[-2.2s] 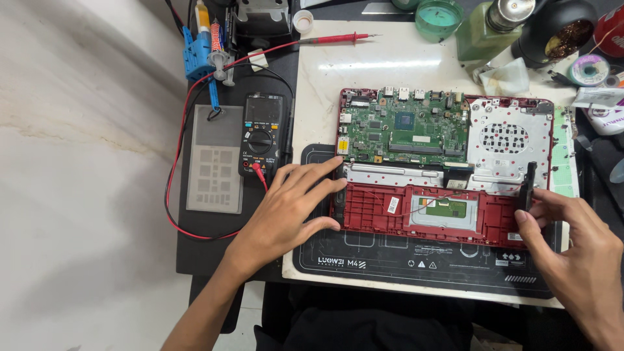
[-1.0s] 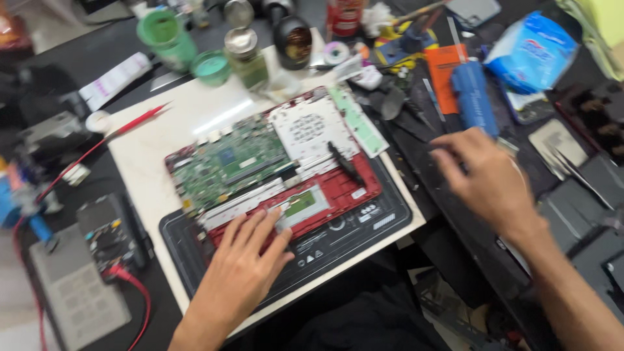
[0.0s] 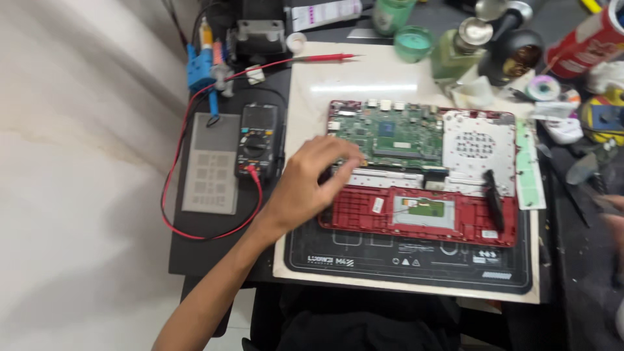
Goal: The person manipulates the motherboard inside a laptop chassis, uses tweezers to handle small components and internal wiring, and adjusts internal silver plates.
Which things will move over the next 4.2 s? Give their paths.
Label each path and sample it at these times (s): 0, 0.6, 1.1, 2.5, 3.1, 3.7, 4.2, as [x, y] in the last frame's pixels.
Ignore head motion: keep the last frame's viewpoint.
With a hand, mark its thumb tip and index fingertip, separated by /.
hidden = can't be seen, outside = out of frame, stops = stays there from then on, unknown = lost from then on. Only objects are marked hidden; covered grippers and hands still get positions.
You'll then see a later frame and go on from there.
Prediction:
metal tweezers: [574, 251] [359, 170] [364, 169] [370, 178] [369, 175] [388, 184] [389, 175]
left hand: [355, 169]/[357, 163] [321, 168]/[328, 158] [324, 169]/[329, 157] [332, 171]/[333, 160] [330, 174]/[333, 161] [328, 205]/[325, 189] [327, 204]/[329, 188]
right hand: [562, 213]/[566, 190] [386, 193]/[363, 166] [388, 195]/[364, 173] [384, 206]/[360, 175] [383, 201]/[365, 171] [398, 179]/[378, 180] [371, 190]/[360, 182]

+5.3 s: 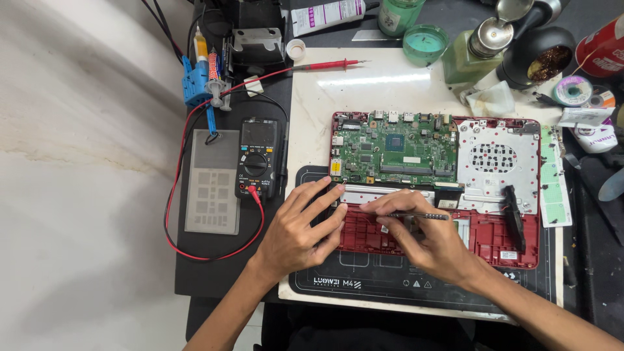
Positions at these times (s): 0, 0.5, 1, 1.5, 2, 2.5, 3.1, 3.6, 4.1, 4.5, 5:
metal tweezers: [405, 214] [402, 216] [400, 209] [402, 201] [415, 214] [429, 222] [430, 222] [429, 217] [438, 212] [455, 229] [452, 227]
thin red and black speaker wire: [355, 205] [355, 206] [354, 206] [359, 206] [368, 207] [373, 210] [375, 208] [377, 206] [393, 206] [402, 214] [397, 214]
left hand: [338, 228]/[342, 210] [337, 227]/[342, 210] [336, 224]/[339, 211] [337, 225]/[340, 210] [340, 232]/[352, 211] [341, 233]/[357, 210] [340, 231]/[359, 209] [341, 230]/[358, 207] [373, 227]/[380, 210] stops
right hand: [384, 225]/[380, 211] [383, 227]/[381, 217] [384, 220]/[382, 209] [389, 212]/[388, 203] [399, 222]/[397, 212] [410, 228]/[407, 220] [411, 229]/[409, 221] [413, 225]/[409, 219] [423, 221]/[421, 211] [436, 234]/[432, 227] [433, 234]/[428, 226]

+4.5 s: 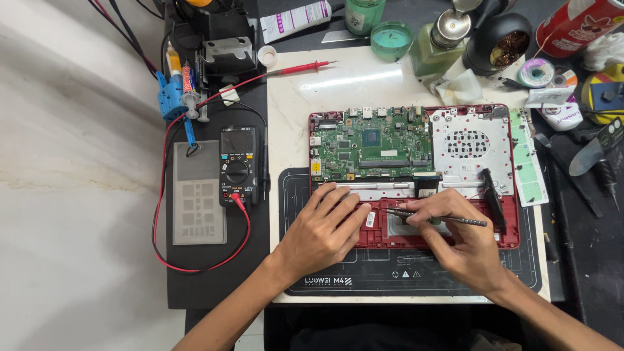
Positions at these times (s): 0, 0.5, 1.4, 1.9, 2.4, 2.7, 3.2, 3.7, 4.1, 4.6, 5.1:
metal tweezers: [437, 217] [433, 216] [432, 213] [431, 194] [424, 198] [430, 209] [447, 211] [445, 204] [449, 196] [472, 204] [504, 220]
thin red and black speaker wire: [385, 208] [381, 209] [381, 207] [383, 206] [382, 202] [384, 203] [390, 201] [391, 200] [394, 202] [412, 206] [430, 208]
right hand: [420, 225]/[414, 218] [416, 224]/[411, 217] [415, 222]/[410, 215] [411, 207]/[407, 200] [407, 211]/[402, 202] [418, 220]/[410, 214] [429, 220]/[425, 216] [428, 214]/[425, 209] [430, 208]/[428, 202] [452, 215]/[448, 207] [477, 226]/[479, 215]

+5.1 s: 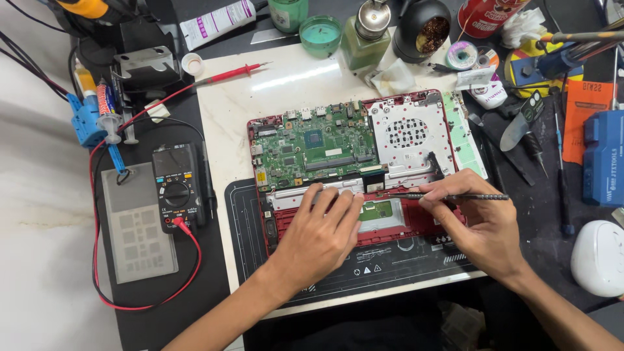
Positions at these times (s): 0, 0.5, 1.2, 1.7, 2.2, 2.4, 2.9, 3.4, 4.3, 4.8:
metal tweezers: [452, 197] [448, 197] [442, 205] [436, 205] [434, 201] [434, 200] [432, 201] [433, 204] [443, 197] [456, 192]
thin red and black speaker wire: [384, 196] [386, 190] [386, 192] [386, 194] [387, 193] [387, 192] [388, 192] [386, 191] [394, 184] [395, 185]
left hand: [355, 226]/[355, 196] [365, 228]/[363, 193] [365, 227]/[367, 194] [364, 229]/[370, 193] [360, 226]/[371, 193] [360, 227]/[372, 194] [362, 222]/[373, 194] [361, 223]/[371, 195] [363, 222]/[376, 193] [363, 223]/[379, 190]
right hand: [430, 206]/[430, 196] [427, 204]/[426, 197] [421, 212]/[419, 204] [419, 215]/[417, 206] [419, 212]/[417, 203] [418, 208]/[416, 201] [414, 207]/[413, 201] [417, 210]/[413, 202] [427, 205]/[420, 196] [434, 200]/[433, 188]

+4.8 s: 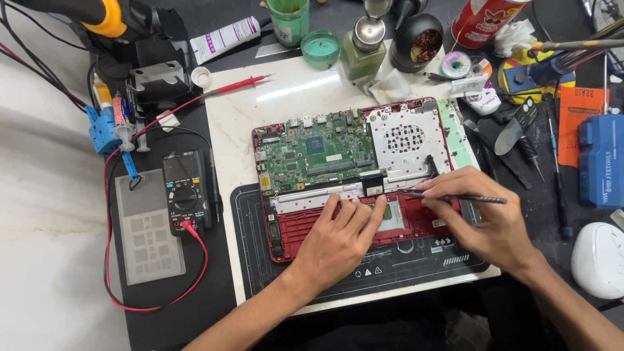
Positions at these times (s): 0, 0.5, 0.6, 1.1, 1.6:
black laptop speaker: [432, 169] [432, 169] [432, 169] [452, 182] [453, 156]
metal tweezers: [453, 197] [481, 167] [474, 166] [474, 183] [470, 165]
thin red and black speaker wire: [395, 191] [397, 188] [399, 189] [402, 183] [402, 178]
left hand: [364, 228]/[379, 197] [388, 239]/[378, 195] stops
right hand: [432, 205]/[431, 194] [468, 180]/[453, 176] [455, 180]/[457, 173] [444, 187]/[456, 175] [437, 167]/[458, 150]

